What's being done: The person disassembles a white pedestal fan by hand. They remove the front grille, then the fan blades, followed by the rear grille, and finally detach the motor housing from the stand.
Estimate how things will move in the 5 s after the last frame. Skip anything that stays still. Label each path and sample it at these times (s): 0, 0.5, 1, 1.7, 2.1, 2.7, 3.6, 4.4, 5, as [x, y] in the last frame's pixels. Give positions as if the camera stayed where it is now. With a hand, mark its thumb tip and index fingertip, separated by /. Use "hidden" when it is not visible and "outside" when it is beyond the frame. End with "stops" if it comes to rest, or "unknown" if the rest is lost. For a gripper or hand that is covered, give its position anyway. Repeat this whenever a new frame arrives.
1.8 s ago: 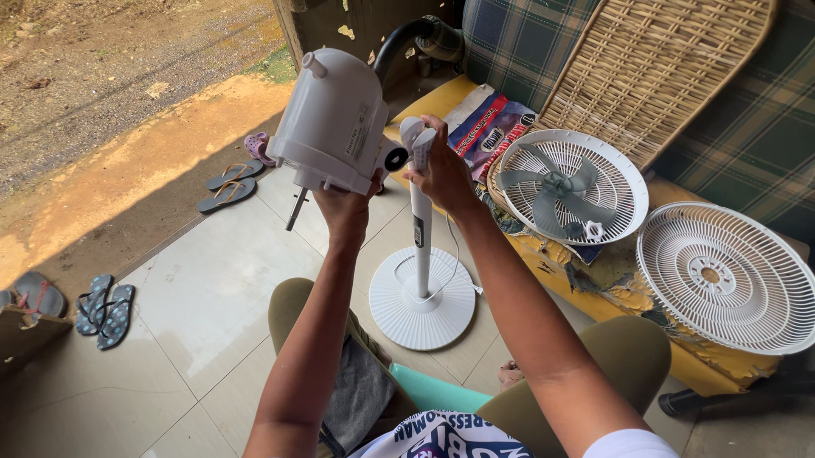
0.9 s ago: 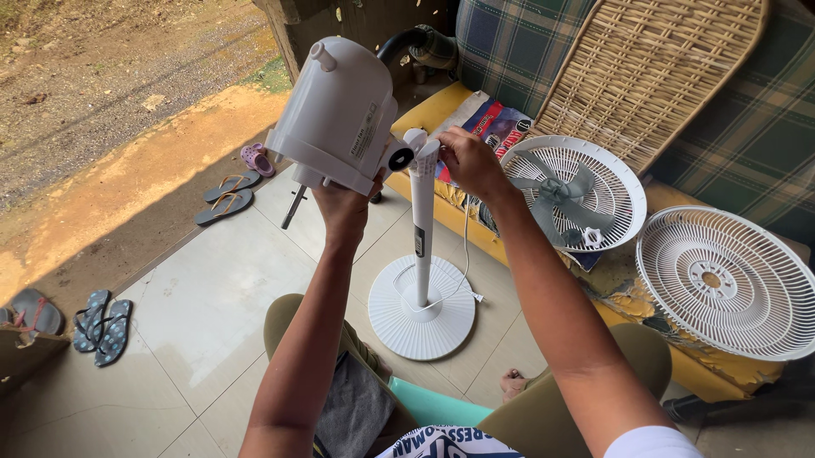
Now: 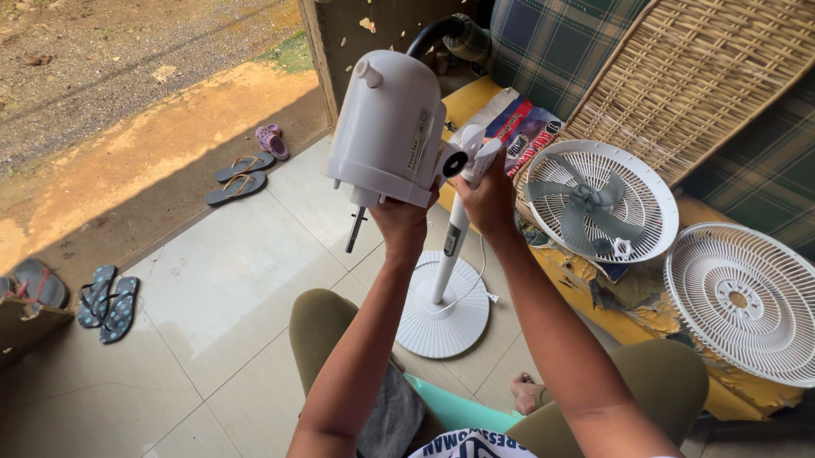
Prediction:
white fan motor housing: [388, 127] [410, 113] [411, 117] [407, 114] [407, 112] [417, 109] [424, 103] [419, 113] [420, 113]
white fan pedestal stand: [452, 244] [454, 250] [453, 254] [456, 251] [459, 251] [464, 255] [462, 260] stops
left hand: [437, 183]/[419, 175] [452, 175]/[436, 169] [456, 173]/[439, 166] [454, 173]/[436, 167] [457, 173]/[440, 166] [463, 169]/[448, 164] [455, 176]/[400, 141] [450, 184]/[399, 154] [453, 181]/[401, 151]
right hand: [452, 174]/[484, 140] [465, 188]/[472, 155] [462, 191]/[475, 155] [468, 196]/[484, 145] [471, 196]/[491, 148] [469, 198]/[502, 156] [465, 191]/[487, 152] [470, 182]/[494, 152] [477, 183]/[493, 157]

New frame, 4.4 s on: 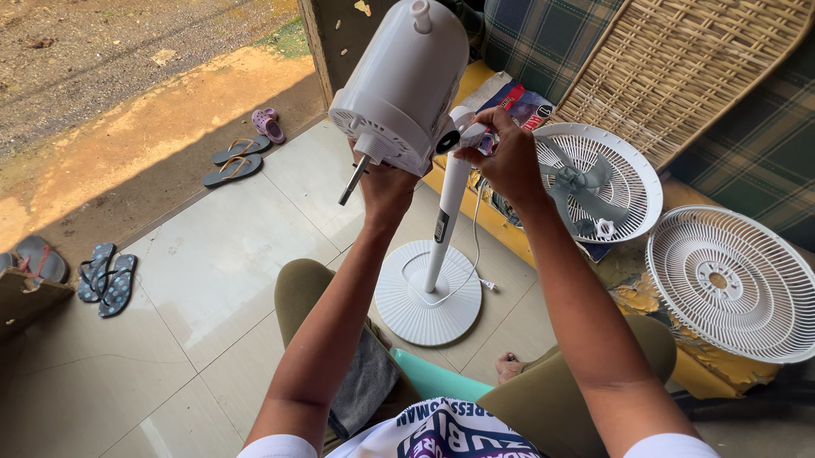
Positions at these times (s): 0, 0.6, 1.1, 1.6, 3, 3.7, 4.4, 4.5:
left hand: [432, 157]/[383, 128] [434, 155]/[385, 125] [434, 164]/[383, 130] [435, 164]/[385, 131] [435, 165]/[422, 150] stops

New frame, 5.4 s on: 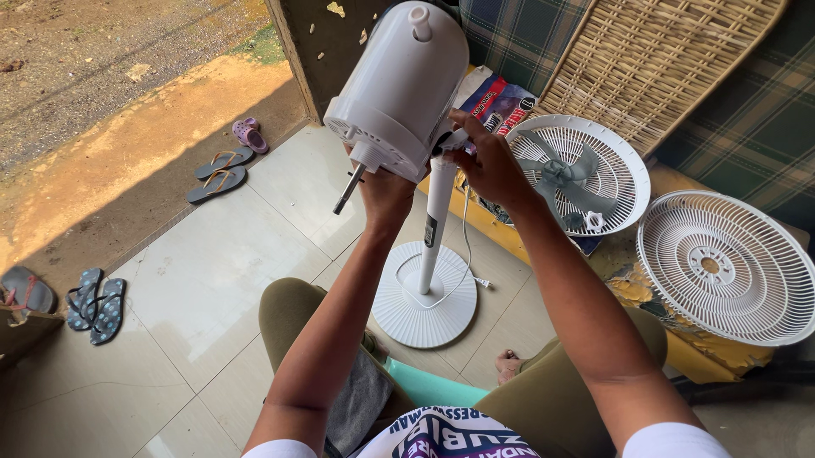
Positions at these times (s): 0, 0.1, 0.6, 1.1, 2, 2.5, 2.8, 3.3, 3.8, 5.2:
white fan motor housing: [399, 89] [399, 87] [390, 104] [382, 130] [394, 88] [414, 59] [418, 59] [418, 65] [407, 82] [413, 77]
white fan pedestal stand: [432, 237] [432, 235] [433, 233] [435, 232] [435, 231] [430, 229] [427, 227] [440, 222] stops
left hand: [428, 159]/[379, 133] [430, 158]/[384, 132] [433, 157]/[424, 153] [437, 164]/[433, 154] [430, 154]/[416, 138] [431, 141]/[383, 93] [428, 136]/[395, 94] [438, 140]/[428, 114] [443, 144]/[438, 129] [425, 145]/[385, 115]
right hand: [444, 154]/[449, 114] [442, 151]/[446, 114] [443, 147]/[445, 106] [446, 148]/[449, 120] [435, 143]/[434, 110] [443, 121]/[434, 99] [446, 120]/[440, 96] [440, 142]/[450, 94] [448, 138]/[455, 94] [420, 142]/[472, 89]

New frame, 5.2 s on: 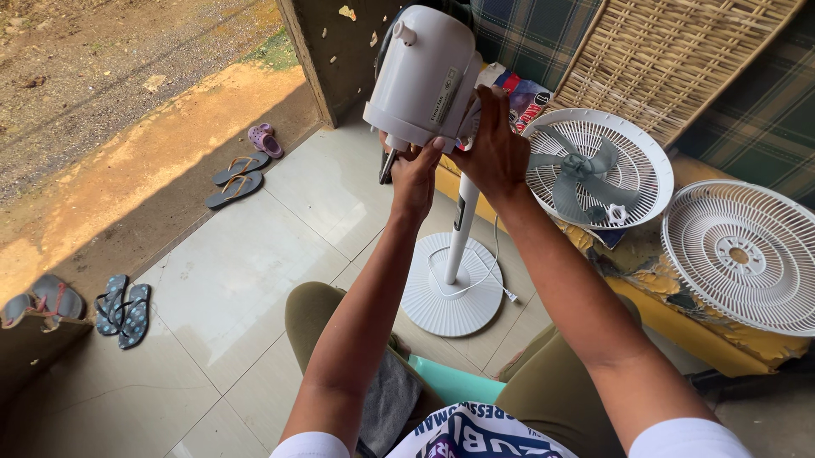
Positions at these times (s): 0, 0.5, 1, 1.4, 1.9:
white fan motor housing: [423, 79] [453, 70] [468, 72] [379, 63] [317, 62]
white fan pedestal stand: [460, 225] [452, 228] [432, 219] [407, 196] [337, 162]
left hand: [437, 147]/[396, 118] [466, 129]/[395, 71] [474, 140]/[424, 67] [401, 102]/[342, 50] [325, 68]/[313, 53]
right hand: [431, 144]/[483, 88] [447, 129]/[493, 90] [444, 127]/[497, 96] [392, 106]/[426, 60] [321, 77]/[336, 42]

